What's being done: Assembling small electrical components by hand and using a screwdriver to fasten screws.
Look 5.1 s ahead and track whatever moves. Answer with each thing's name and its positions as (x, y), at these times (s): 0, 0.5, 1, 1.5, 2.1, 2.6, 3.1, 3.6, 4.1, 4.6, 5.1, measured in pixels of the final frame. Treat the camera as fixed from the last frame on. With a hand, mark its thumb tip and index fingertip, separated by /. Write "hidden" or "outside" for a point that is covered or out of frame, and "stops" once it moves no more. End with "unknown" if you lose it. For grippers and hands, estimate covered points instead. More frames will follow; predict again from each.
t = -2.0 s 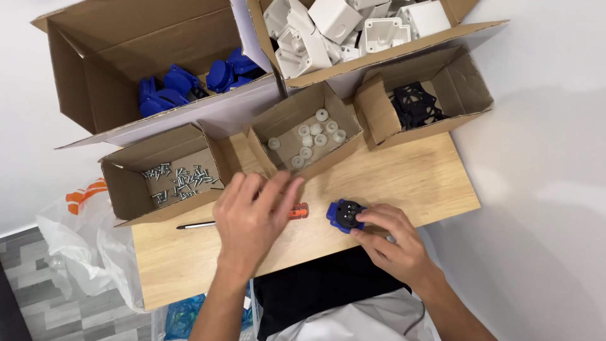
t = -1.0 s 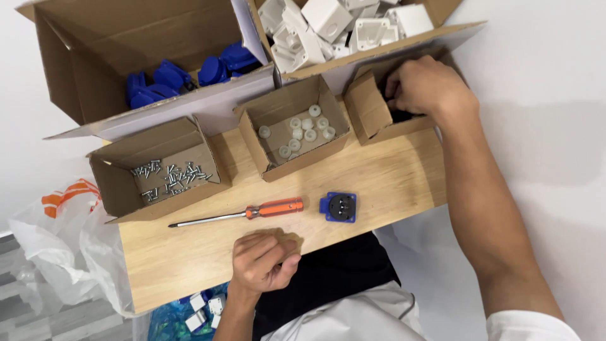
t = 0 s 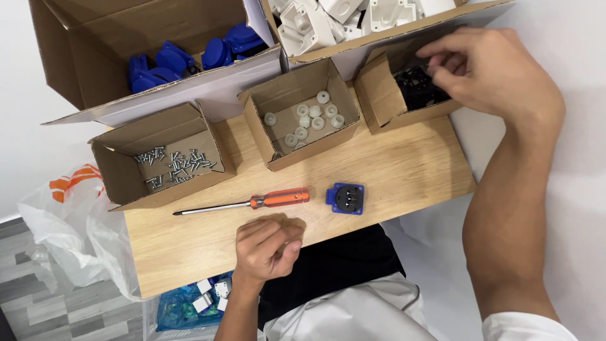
black rubber gasket: (417, 70) (409, 115) (342, 231) (350, 224) (386, 194) (381, 189) (354, 184) (352, 185) (348, 183) (345, 192) (342, 191)
left hand: (296, 239)/(297, 236) (288, 252)/(300, 238) (325, 238)/(320, 233) (340, 237)/(337, 234) (368, 212)/(332, 184) (360, 204)/(338, 168) (357, 204)/(332, 167) (356, 202)/(331, 167) (350, 201)/(335, 169) (341, 213)/(341, 191) (336, 210)/(333, 208)
right hand: (439, 70)/(421, 58) (431, 122)/(428, 101) (362, 230)/(356, 219) (364, 247)/(369, 235) (403, 194)/(405, 196) (389, 197)/(393, 197) (360, 194)/(360, 191) (360, 195)/(358, 194) (360, 211)/(372, 195) (353, 214)/(359, 200) (357, 204)/(358, 205)

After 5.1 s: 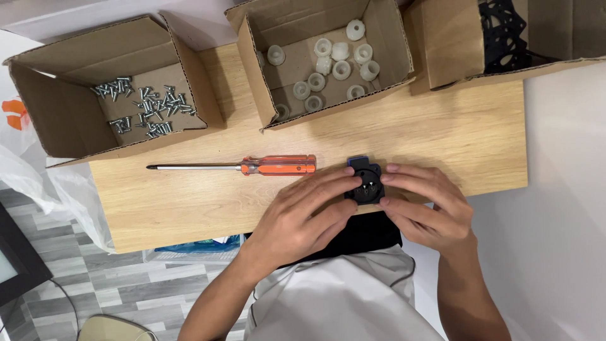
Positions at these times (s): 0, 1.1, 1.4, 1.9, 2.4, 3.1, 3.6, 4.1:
left hand: (352, 211)/(350, 204) (341, 201)/(347, 206) (343, 205)/(347, 207) (361, 208)/(356, 211) (362, 202)/(353, 173) (354, 185)/(356, 184) (346, 173)/(352, 171) (352, 209)/(352, 212)
right hand: (379, 196)/(381, 201) (392, 195)/(382, 202) (399, 197)/(384, 202) (392, 195)/(390, 179) (382, 179)/(379, 174) (383, 179)/(384, 174) (390, 192)/(386, 195) (387, 205)/(378, 212)

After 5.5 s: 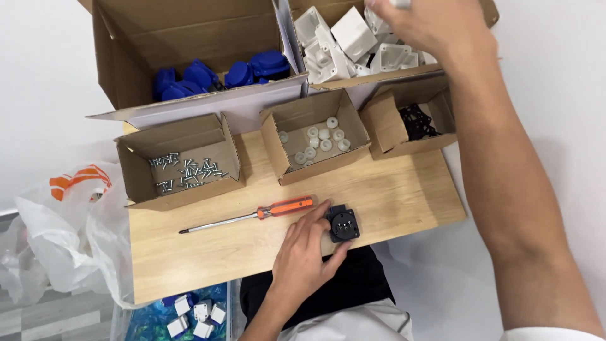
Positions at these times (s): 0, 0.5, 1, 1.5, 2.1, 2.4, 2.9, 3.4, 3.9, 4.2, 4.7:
blue socket with lid and black core: (343, 224) (343, 223) (348, 223) (339, 256) (315, 239) (317, 238) (362, 264) (391, 245) (357, 208) (355, 210) (352, 211)
black rubber gasket: (343, 224) (343, 223) (348, 222) (339, 256) (315, 239) (317, 239) (362, 266) (386, 248) hidden hidden hidden
white plastic housing: (396, 4) (389, 12) (412, 80) (394, 192) (360, 213) (359, 210) (354, 208) (354, 208) (348, 210) stops
left hand: (348, 243)/(329, 232) (350, 243)/(329, 230) (353, 240)/(333, 229) (349, 279)/(324, 229) (308, 256)/(301, 218) (310, 255)/(301, 217) (350, 273)/(350, 244) (360, 259)/(340, 198) (362, 226)/(344, 179) (361, 227)/(342, 178) (362, 227)/(345, 184)
right hand: outside (383, 23)/(407, 2) (416, 107)/(446, 69) (378, 224)/(398, 210) (359, 234)/(360, 227) (361, 241)/(365, 216) (394, 264)/(372, 250) (408, 260)/(399, 230) (360, 227)/(363, 203) (357, 228)/(359, 206) (355, 228)/(358, 207)

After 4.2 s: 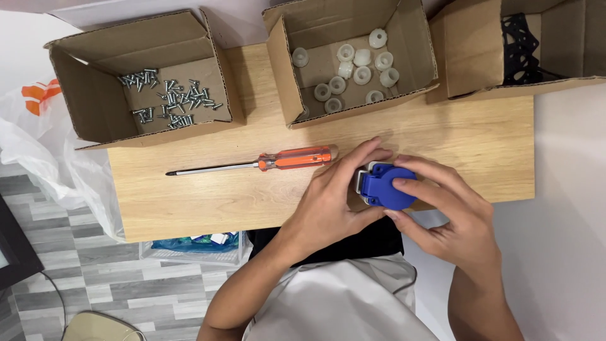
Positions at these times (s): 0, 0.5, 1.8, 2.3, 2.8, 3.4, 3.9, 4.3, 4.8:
blue socket with lid and black core: (389, 186) (385, 186) (390, 181) (388, 181) (384, 182) (383, 183) (382, 184) (381, 185) (389, 210)
white plastic housing: (379, 185) (378, 185) (387, 180) (383, 181) (380, 182) (379, 188) (379, 192) (378, 196) (380, 212)
left hand: (393, 208)/(379, 139) (394, 208)/(382, 148) (386, 195)/(391, 163) (382, 195)/(393, 166) (373, 192)/(391, 170) (365, 192)/(354, 173) (364, 200)/(351, 168) (380, 213)/(361, 158) (380, 234)/(371, 179)
right hand: (387, 209)/(397, 183) (385, 208)/(394, 184) (390, 219)/(407, 182) (393, 206)/(398, 182) (407, 197)/(398, 183) (328, 147)/(341, 155) (318, 160)/(342, 153) (323, 197)/(334, 177) (341, 73)/(341, 67)

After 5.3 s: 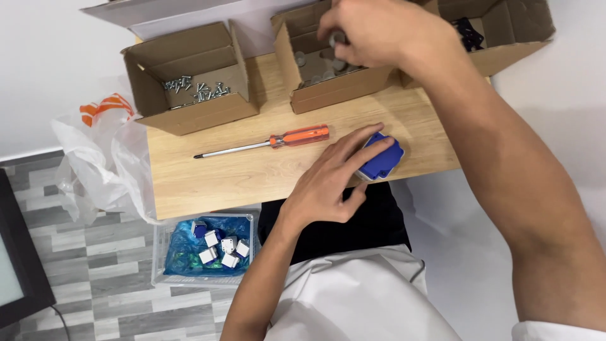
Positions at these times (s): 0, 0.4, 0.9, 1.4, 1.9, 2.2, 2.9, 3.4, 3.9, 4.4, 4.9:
blue socket with lid and black core: (381, 156) (373, 142) (372, 143) (364, 140) (362, 140) (361, 143) (362, 159) (357, 167) (356, 190) (343, 172) (344, 189)
white plastic housing: (379, 161) (370, 144) (370, 146) (368, 141) (367, 139) (366, 141) (374, 139) (374, 151) (364, 164) (358, 153) (351, 162)
white threaded plastic cap: (337, 39) (436, 73) (420, 142) (398, 148) (391, 147) (390, 150) (392, 156) (392, 170) (384, 181) (372, 176) (371, 178)
left hand: (355, 189)/(389, 141) (386, 167)/(375, 126) (389, 167)/(371, 127) (385, 161)/(374, 127) (383, 162)/(371, 124) (383, 168)/(369, 128) (373, 163)/(376, 151) (375, 186)/(366, 158) (367, 196)/(365, 191) (355, 187)/(349, 161) (350, 191)/(351, 184)
right hand: (342, 48)/(326, 41) (425, 87)/(447, 76) (419, 154)/(422, 142) (398, 154)/(398, 145) (392, 155)/(392, 146) (390, 156)/(390, 149) (388, 160)/(392, 152) (384, 198)/(396, 162) (394, 174)/(380, 194) (371, 196)/(376, 171) (383, 164)/(373, 205)

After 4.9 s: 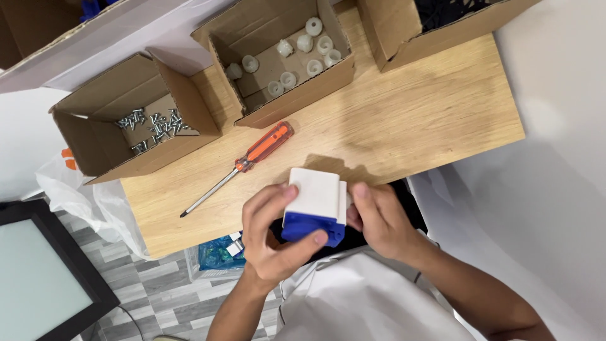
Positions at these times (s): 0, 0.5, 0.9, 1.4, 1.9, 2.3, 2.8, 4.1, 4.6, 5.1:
blue socket with lid and black core: (312, 229) (309, 229) (305, 224) (313, 228) (290, 223) (271, 225) (263, 221) (251, 206) (245, 196) (245, 196)
white plastic housing: (317, 194) (318, 193) (316, 191) (315, 194) (291, 196) (271, 204) (264, 208) (256, 202) (252, 190) (252, 190)
white threaded plastic cap: (349, 201) (350, 202) (346, 207) (331, 202) (315, 197) (284, 206) hidden hidden hidden hidden
orange-handled screwdriver: (243, 164) (243, 164) (243, 164) (243, 164) (243, 164) (242, 166) (248, 174) (169, 94) (217, 72) (262, 69)
small metal screw: hidden hidden hidden hidden hidden hidden hidden (117, 126) (123, 110) (128, 110)
left hand: (321, 227)/(317, 225) (318, 231)/(317, 227) (324, 240)/(310, 222) (322, 227)/(315, 226) (314, 223)/(293, 215) (292, 231)/(270, 220) (284, 233)/(254, 213) (271, 221)/(242, 202) (258, 224)/(208, 194) (117, 127)/(78, 109)
right hand: (358, 187)/(357, 227) (352, 214)/(350, 206) (350, 223)/(351, 208) (353, 202)/(350, 193) (318, 175)/(308, 168) (263, 167)/(252, 157) (277, 176)/(265, 155) (182, 82)/(175, 49) (254, 54)/(265, 25) (320, 49)/(339, 17)

